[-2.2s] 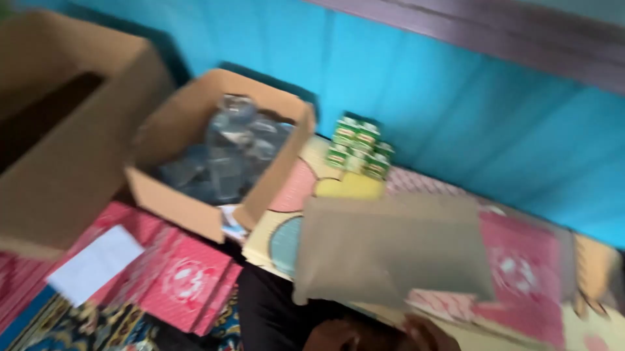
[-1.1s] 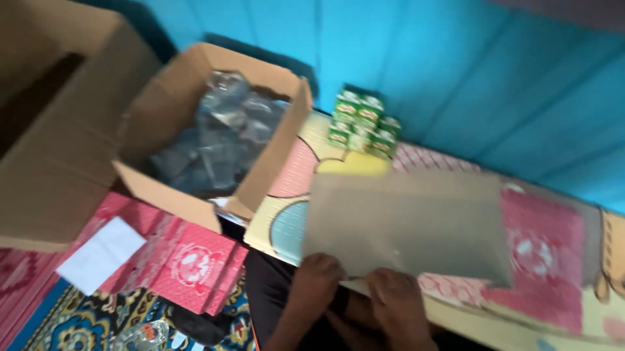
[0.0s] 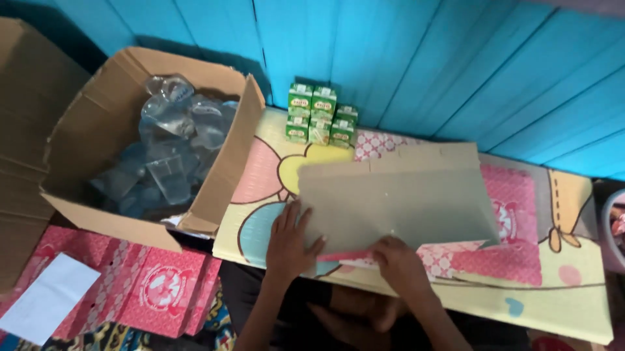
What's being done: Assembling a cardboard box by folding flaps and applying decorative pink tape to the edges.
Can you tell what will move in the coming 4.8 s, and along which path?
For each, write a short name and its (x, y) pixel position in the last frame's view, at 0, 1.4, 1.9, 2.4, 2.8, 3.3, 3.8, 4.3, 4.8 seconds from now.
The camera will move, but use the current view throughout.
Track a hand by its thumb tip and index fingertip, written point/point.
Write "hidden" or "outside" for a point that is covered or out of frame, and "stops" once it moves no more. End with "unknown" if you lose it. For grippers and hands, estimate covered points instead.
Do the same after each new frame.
flat cardboard box blank with pink printed side: (394, 203) (395, 201) (395, 203) (395, 202) (393, 204) (391, 202) (393, 198) (383, 204) (378, 203)
left hand: (323, 240)/(310, 209) (320, 233)/(313, 208) (317, 231)/(312, 209) (316, 231)/(311, 208) (316, 231)/(311, 208) (314, 231)/(309, 208) (312, 236)/(308, 209) (307, 235)/(301, 209) (306, 234)/(298, 209)
right hand: (376, 257)/(373, 254) (330, 257)/(342, 247) (318, 256)/(329, 250) (329, 260)/(341, 249) (336, 260)/(351, 249) (349, 260)/(362, 247) (353, 256)/(367, 243) (326, 255)/(334, 240) (324, 253)/(334, 241)

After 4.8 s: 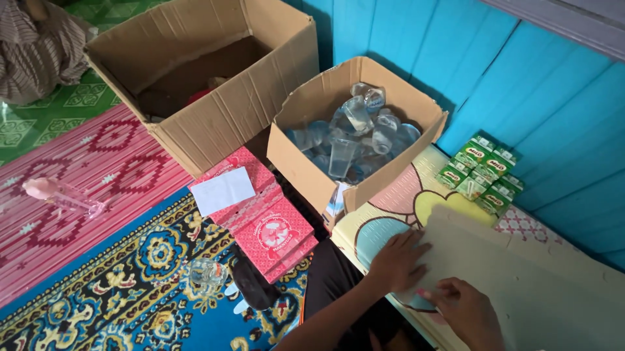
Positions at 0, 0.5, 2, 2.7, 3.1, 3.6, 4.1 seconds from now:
flat cardboard box blank with pink printed side: (518, 291) (519, 289) (522, 291) (521, 289) (528, 301) stops
right hand: (428, 297)/(440, 294) (447, 298)/(455, 297) (457, 312)/(463, 309) (455, 313)/(463, 310) (465, 331)/(471, 323) (415, 297)/(431, 294) (424, 301)/(439, 299)

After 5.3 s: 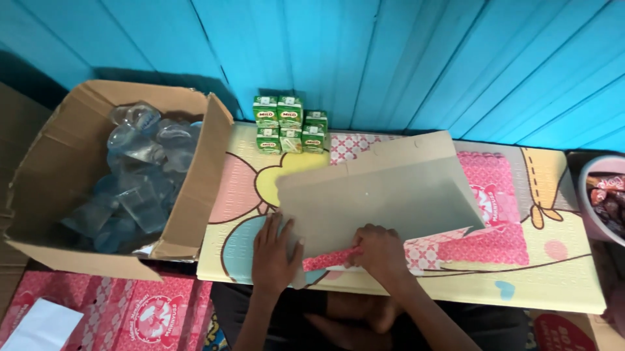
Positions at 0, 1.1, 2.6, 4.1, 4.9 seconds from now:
flat cardboard box blank with pink printed side: (377, 200) (399, 213) (408, 212) (401, 210) (401, 234)
left hand: (301, 245)/(291, 220) (366, 270)/(373, 273) (379, 282)/(373, 267) (337, 287)/(335, 269) (382, 340)/(367, 305)
right hand: (349, 264)/(359, 250) (405, 265)/(412, 263) (404, 261)/(385, 274) (392, 260)/(369, 274) (433, 278)/(414, 280)

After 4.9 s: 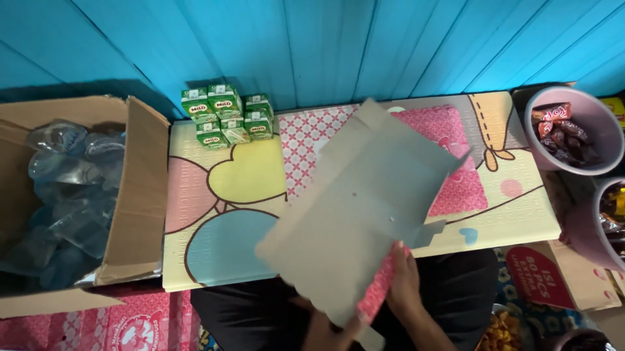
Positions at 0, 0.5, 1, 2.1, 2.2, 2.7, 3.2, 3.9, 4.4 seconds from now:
flat cardboard box blank with pink printed side: (363, 208) (334, 234) (285, 247) (273, 224) stops
right hand: (400, 246)/(384, 250) (372, 231)/(389, 222) (325, 200)/(325, 205) (381, 186)/(377, 176) (380, 189)/(377, 185) (378, 187)/(377, 180) (380, 182)/(379, 178) (379, 195)/(373, 184) (377, 203)/(369, 181)

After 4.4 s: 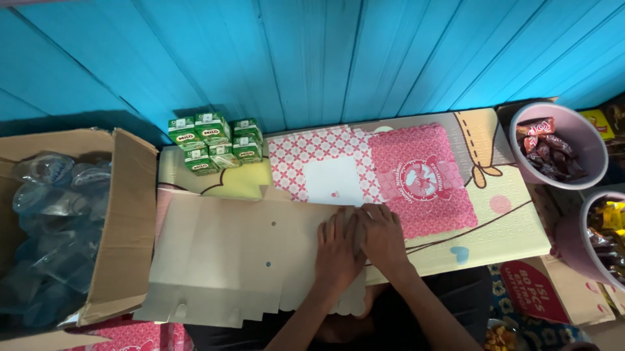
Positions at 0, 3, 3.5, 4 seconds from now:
flat cardboard box blank with pink printed side: (259, 253) hidden hidden (269, 229)
right hand: (365, 233)/(356, 211) (236, 294)/(222, 290) (239, 295)/(224, 290) (243, 294)/(229, 289)

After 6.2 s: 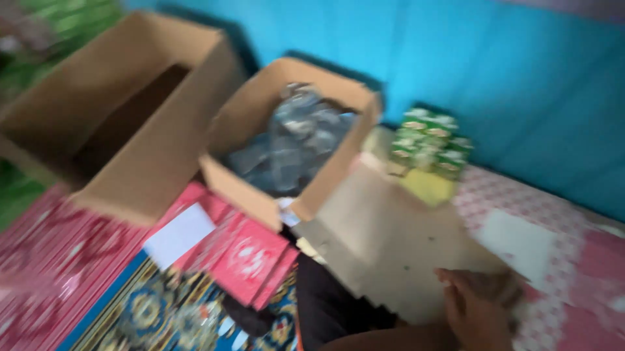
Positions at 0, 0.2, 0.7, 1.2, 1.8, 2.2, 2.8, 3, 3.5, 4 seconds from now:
flat cardboard box blank with pink printed side: (405, 244) (389, 247) (393, 249) stops
left hand: outside/(492, 346) (504, 320)/(504, 303) (495, 310)/(503, 278) (500, 313)/(508, 280) (498, 319)/(507, 280) (495, 320)/(507, 279) (509, 316)/(511, 274) stops
right hand: (450, 294)/(443, 273) (478, 303)/(482, 284) (500, 294)/(512, 276) (507, 291)/(514, 281) (516, 300)/(524, 283) (510, 305)/(518, 280) (524, 281)/(525, 288) (520, 283)/(519, 282) (512, 281)/(514, 286) (520, 282)/(512, 284)

